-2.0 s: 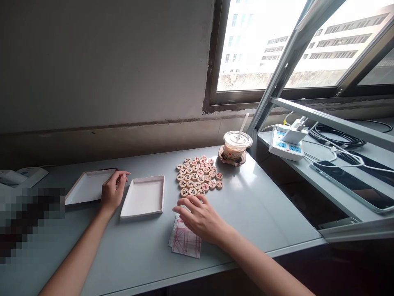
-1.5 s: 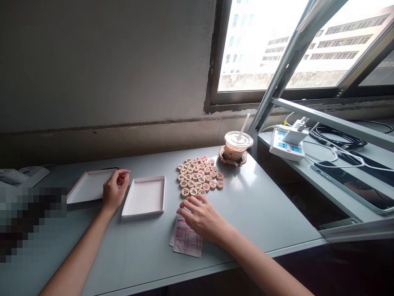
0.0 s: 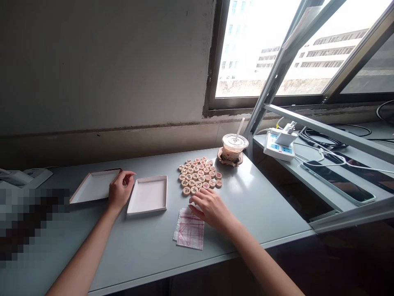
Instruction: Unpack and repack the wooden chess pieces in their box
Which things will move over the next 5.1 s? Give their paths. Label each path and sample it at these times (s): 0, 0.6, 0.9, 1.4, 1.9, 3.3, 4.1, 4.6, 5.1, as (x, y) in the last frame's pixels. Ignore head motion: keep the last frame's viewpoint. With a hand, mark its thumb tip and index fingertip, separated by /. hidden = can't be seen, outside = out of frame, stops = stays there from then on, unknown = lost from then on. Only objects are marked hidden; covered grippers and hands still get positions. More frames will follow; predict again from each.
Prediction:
folded paper chessboard: (190, 229) (192, 230) (180, 229) (147, 196) (146, 199) (147, 198) (147, 203) stops
left hand: (132, 178)/(135, 176) (131, 175)/(131, 172) (131, 176)/(133, 173) (146, 184)/(145, 186) (149, 185)/(146, 184) (146, 184)/(145, 187) (148, 187)/(151, 189) (150, 187)/(154, 189) (148, 187)/(149, 188)
right hand: (191, 207)/(193, 206) (208, 223)/(195, 214) (191, 215)/(180, 212) (157, 184)/(150, 182) (154, 188)/(149, 180) (161, 188)/(152, 182) (154, 191)/(148, 184) (158, 190)/(150, 184) (154, 191)/(148, 187)

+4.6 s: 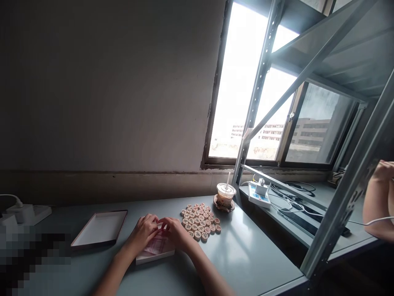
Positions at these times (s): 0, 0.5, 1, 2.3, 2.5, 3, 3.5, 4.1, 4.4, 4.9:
folded paper chessboard: (156, 245) (158, 246) (159, 240) (161, 237) stops
left hand: (159, 228)/(161, 232) (157, 229)/(157, 230) (157, 229)/(161, 230) (156, 227)/(156, 229) (160, 225)/(160, 224) (158, 234)/(163, 229) (162, 242)/(165, 238) (161, 243)/(164, 233) (160, 243)/(163, 233) (157, 240)/(167, 235)
right hand: (164, 232)/(158, 225) (162, 232)/(157, 228) (167, 223)/(165, 220) (185, 222)/(186, 220) (186, 223)/(186, 220) stops

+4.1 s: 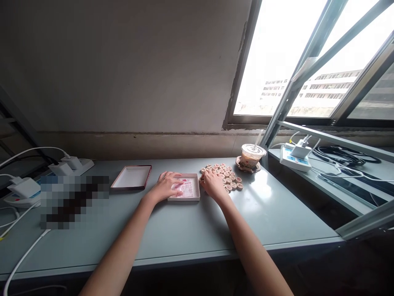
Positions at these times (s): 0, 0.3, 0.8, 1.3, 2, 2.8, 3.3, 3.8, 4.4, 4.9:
folded paper chessboard: (184, 189) (183, 189) (183, 189) (185, 189) (185, 189) (188, 202) stops
white box base: (184, 187) (184, 187) (184, 187) (184, 187) (184, 187) (185, 205) (188, 204) stops
left hand: (182, 193)/(185, 186) (182, 193)/(184, 185) (179, 190)/(188, 187) (182, 194)/(189, 185) (183, 191)/(188, 185) (183, 182)/(187, 183) (187, 186)/(188, 184) stops
right hand: (202, 179)/(203, 177) (202, 179)/(204, 178) (202, 179)/(203, 177) (203, 180)/(203, 178) (202, 179)/(202, 177) (185, 190)/(186, 187) (187, 184)/(187, 186) (205, 179)/(205, 177) (207, 179)/(208, 183) (203, 180)/(203, 179)

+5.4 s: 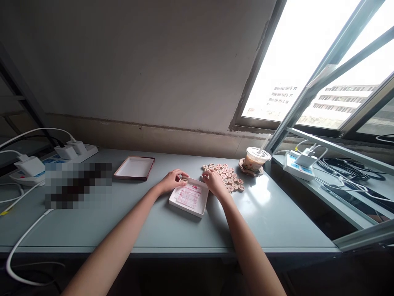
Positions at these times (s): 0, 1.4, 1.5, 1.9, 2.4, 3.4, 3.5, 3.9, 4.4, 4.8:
white box base: (189, 197) (181, 184) stops
round wooden chess piece: (183, 178) (175, 173) stops
round wooden chess piece: (205, 177) (178, 173) (178, 172) (181, 175) stops
left hand: (186, 183)/(188, 179) (176, 173)/(176, 170) (176, 173)/(176, 169) (176, 173)/(178, 168) (172, 167)/(173, 162) (172, 169)/(172, 170) stops
right hand: (205, 177)/(202, 176) (180, 172)/(182, 175) (181, 172)/(181, 176) (204, 167)/(201, 167) (210, 173)/(206, 172) (187, 173)/(185, 173) (187, 173)/(185, 172) (188, 174)/(188, 174) (202, 167)/(200, 168) (214, 173)/(214, 172)

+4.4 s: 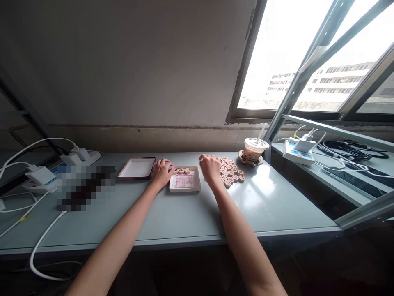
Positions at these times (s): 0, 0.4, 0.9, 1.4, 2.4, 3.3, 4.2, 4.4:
left hand: (173, 167)/(174, 168) (173, 167)/(174, 168) (173, 167)/(174, 168) (174, 167)/(174, 169) (175, 165)/(178, 166) (178, 173)/(180, 166) (179, 172)/(181, 167) (179, 170)/(180, 168)
right hand: (202, 162)/(200, 163) (214, 167)/(215, 166) (193, 169)/(195, 168) (197, 170)/(193, 170) (186, 173)/(185, 170) (204, 167)/(201, 165) (184, 178)/(186, 178) (189, 173)/(188, 174)

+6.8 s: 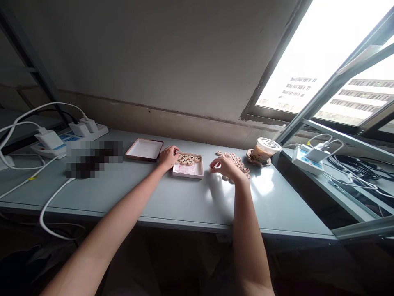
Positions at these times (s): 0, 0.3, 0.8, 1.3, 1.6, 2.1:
round wooden chess piece: (212, 169) (200, 164) (200, 166) (200, 166) (200, 166) hidden
round wooden chess piece: hidden hidden hidden hidden (218, 159) (187, 167)
left hand: (177, 154)/(180, 152) (179, 154)/(181, 155) (179, 154)/(181, 155) (180, 154)/(182, 155) (184, 154)/(183, 148) (186, 158)/(188, 157)
right hand: (211, 171)/(211, 168) (198, 166)/(198, 164) (206, 156)/(204, 158) (221, 155)/(217, 158) (217, 159)/(215, 159) (189, 170)/(183, 166)

